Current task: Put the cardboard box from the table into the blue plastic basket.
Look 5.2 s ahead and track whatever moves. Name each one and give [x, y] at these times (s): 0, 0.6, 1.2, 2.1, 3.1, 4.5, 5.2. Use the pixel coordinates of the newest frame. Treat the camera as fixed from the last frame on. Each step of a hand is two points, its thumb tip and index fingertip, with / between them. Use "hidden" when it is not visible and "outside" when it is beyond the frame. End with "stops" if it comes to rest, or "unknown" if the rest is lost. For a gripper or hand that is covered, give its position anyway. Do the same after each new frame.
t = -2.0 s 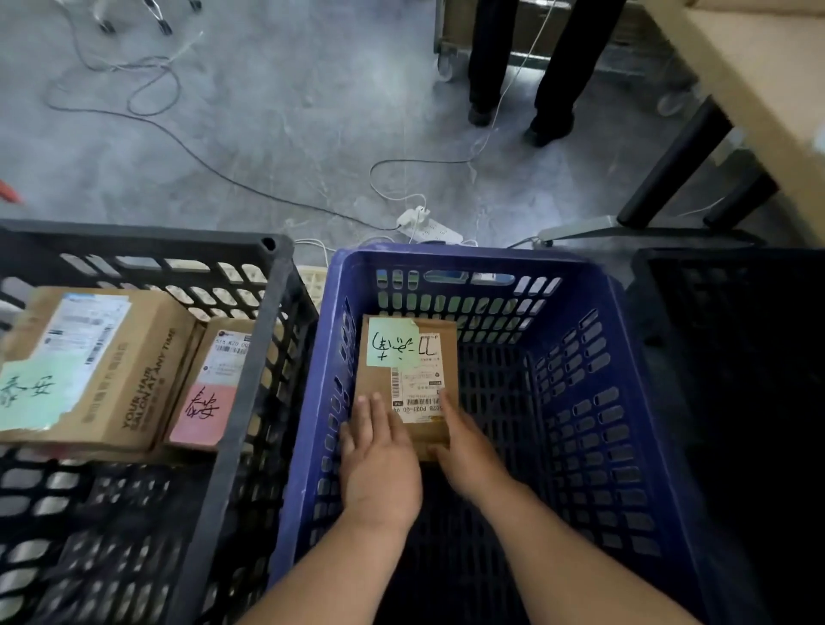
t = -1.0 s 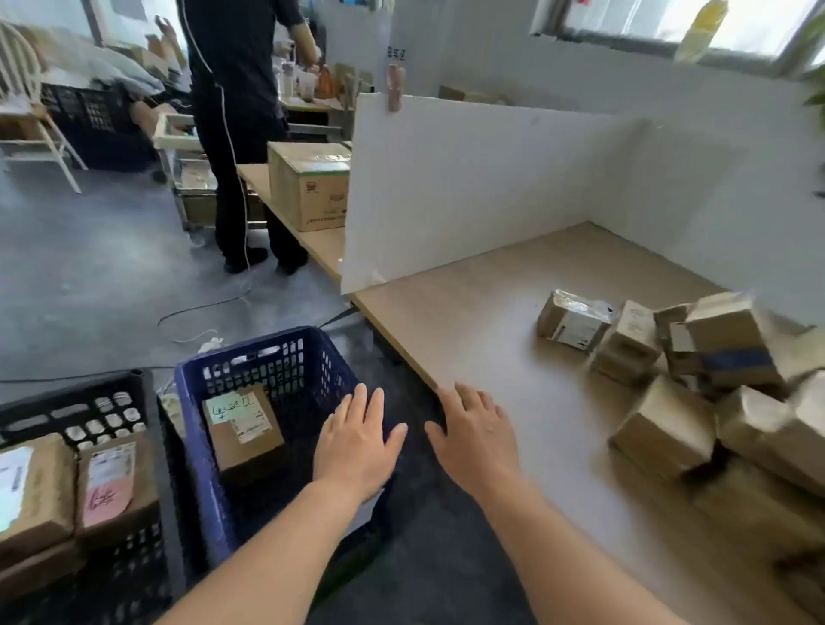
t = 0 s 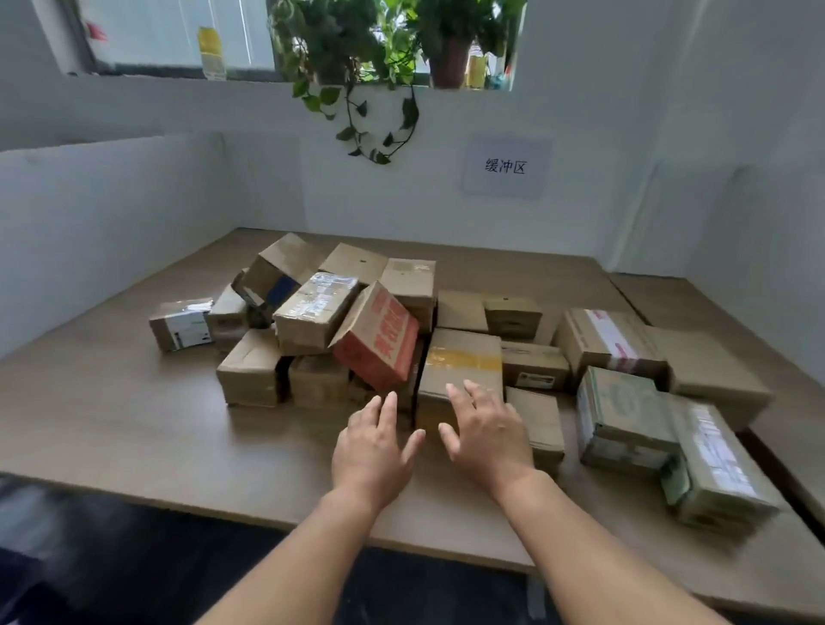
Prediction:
cardboard box with yellow tape: [460, 374] [460, 374] [463, 373] [462, 442] [434, 515] outside outside
left hand: [421, 422]/[389, 381] [483, 387]/[453, 357] [447, 370]/[434, 341] [443, 439]/[408, 392] [396, 557]/[392, 488] outside outside
right hand: [438, 415]/[447, 373] [523, 401]/[529, 369] [483, 384]/[506, 366] [482, 429]/[513, 377] [479, 556]/[463, 491] outside outside

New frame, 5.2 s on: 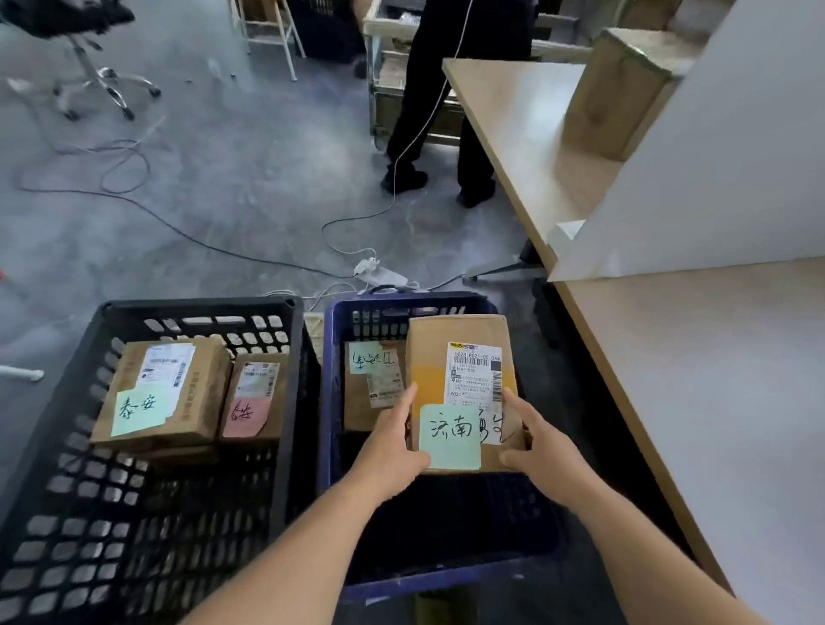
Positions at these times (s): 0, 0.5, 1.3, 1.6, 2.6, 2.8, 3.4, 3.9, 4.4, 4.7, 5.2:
cardboard box with yellow tape: [463, 392] [451, 370] [440, 377] stops
left hand: [424, 456]/[414, 378] [431, 411]/[419, 361] [421, 411]/[412, 378] [436, 396]/[422, 363] outside unknown
right hand: [504, 457]/[506, 387] [482, 394]/[478, 356] [462, 401]/[463, 373] [477, 399]/[475, 380] unknown

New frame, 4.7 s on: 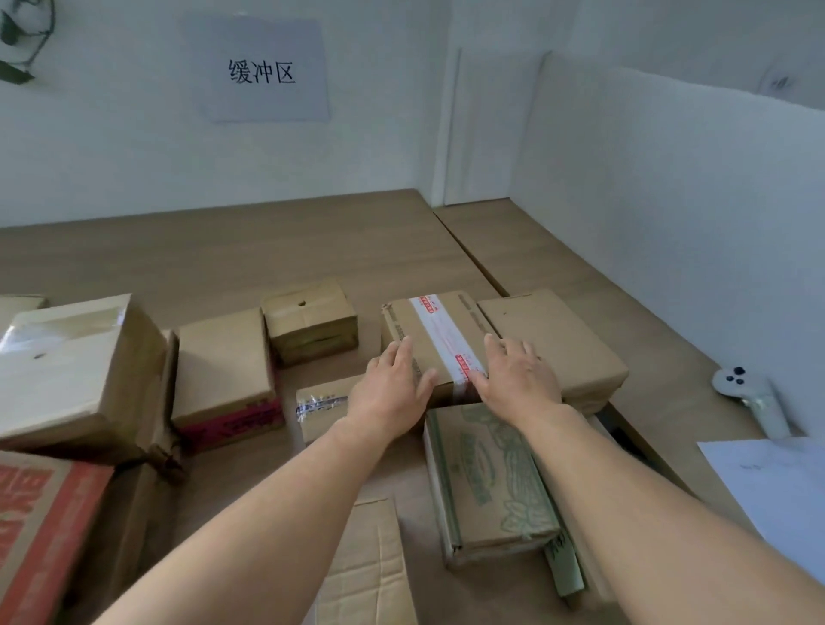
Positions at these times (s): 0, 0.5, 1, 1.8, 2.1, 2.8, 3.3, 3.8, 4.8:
cardboard box with white and red tape: [441, 341] [439, 343] [397, 315] [329, 510] [320, 583] outside hidden hidden hidden
left hand: [434, 364]/[408, 328] [428, 348]/[386, 329] [362, 284]/[337, 300] [257, 622]/[156, 483] outside outside unknown
right hand: [470, 366]/[489, 336] [459, 343]/[485, 319] [442, 242]/[448, 285] [422, 539]/[393, 397] [381, 551]/[379, 525] outside unknown

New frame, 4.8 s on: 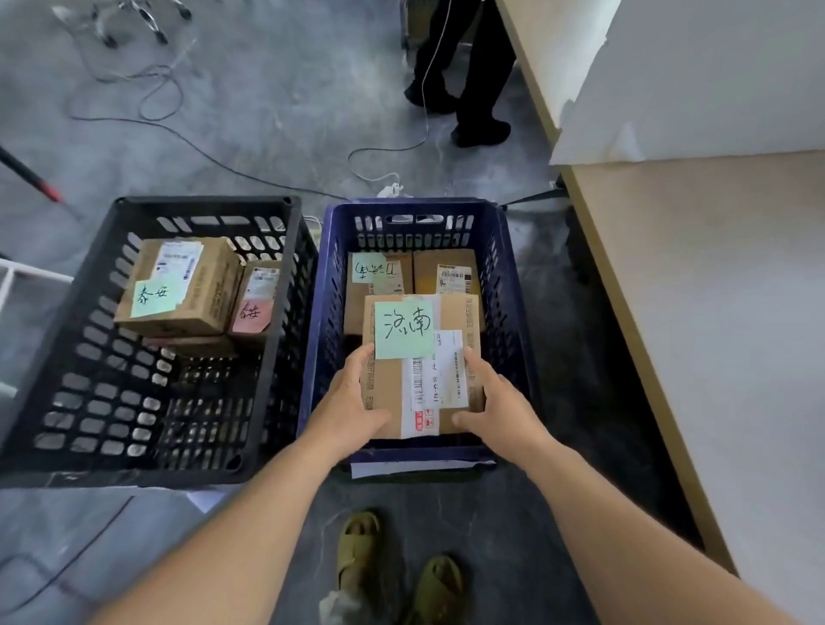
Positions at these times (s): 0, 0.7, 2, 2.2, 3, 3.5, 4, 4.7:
cardboard box with white and red tape: [420, 366] [394, 385] [370, 375] stops
left hand: [387, 412]/[373, 339] [360, 408]/[363, 359] [521, 434]/[510, 352] [649, 555]/[636, 425] unknown
right hand: [454, 414]/[467, 343] [418, 409]/[432, 353] [597, 464]/[621, 402] outside/[795, 552] unknown

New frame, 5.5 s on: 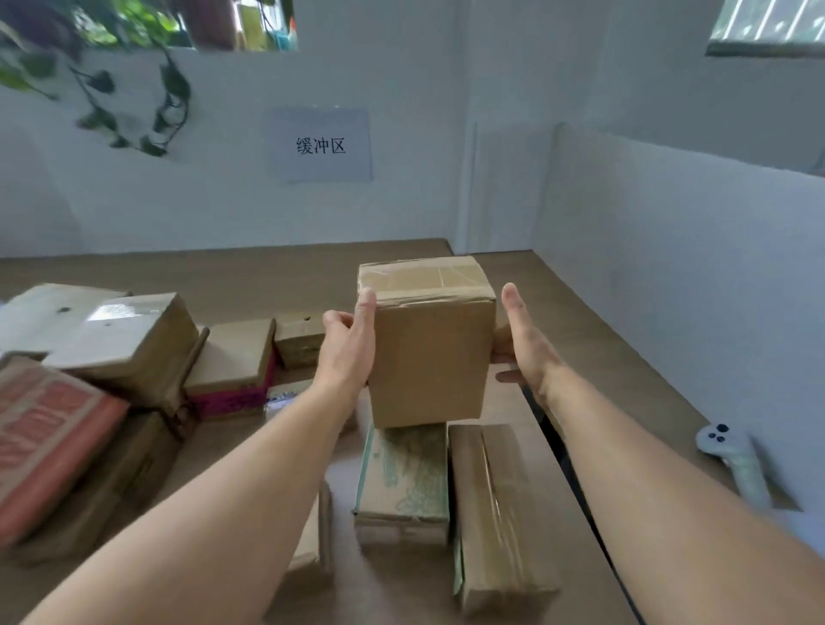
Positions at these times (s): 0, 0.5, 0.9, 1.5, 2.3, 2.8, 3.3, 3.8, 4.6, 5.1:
plain cardboard box with shipping label and green note: [427, 343] [358, 429] [313, 435] [26, 533] hidden outside outside outside outside outside
left hand: [364, 284]/[359, 312] [284, 465]/[275, 408] [234, 569]/[210, 499] outside unknown
right hand: [502, 279]/[467, 326] [412, 399]/[399, 426] [352, 531]/[363, 413] outside unknown

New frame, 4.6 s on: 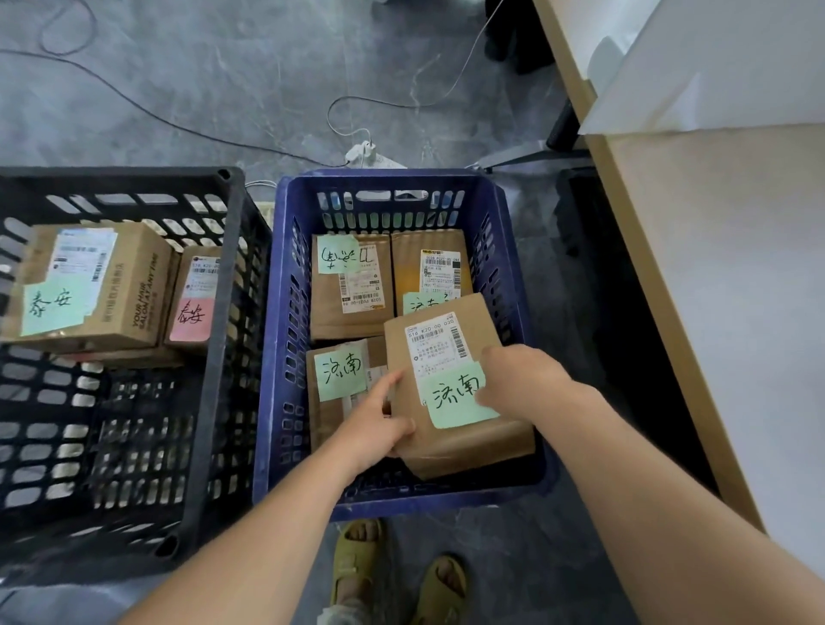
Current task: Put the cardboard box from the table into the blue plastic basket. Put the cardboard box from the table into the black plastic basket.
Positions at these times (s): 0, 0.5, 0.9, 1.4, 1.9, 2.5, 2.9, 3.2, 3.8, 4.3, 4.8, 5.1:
plain cardboard box with shipping label and green note: [456, 384] [453, 396] [454, 402] [446, 408] [447, 407] [447, 407] hidden hidden hidden hidden hidden hidden
left hand: [412, 421]/[406, 364] [419, 449]/[417, 374] [428, 413]/[413, 340] [412, 396]/[409, 348] [422, 355]/[412, 314] outside unknown
right hand: [489, 383]/[487, 378] [495, 433]/[501, 389] [458, 404]/[465, 335] [454, 397]/[448, 344] [484, 362]/[476, 342] outside unknown

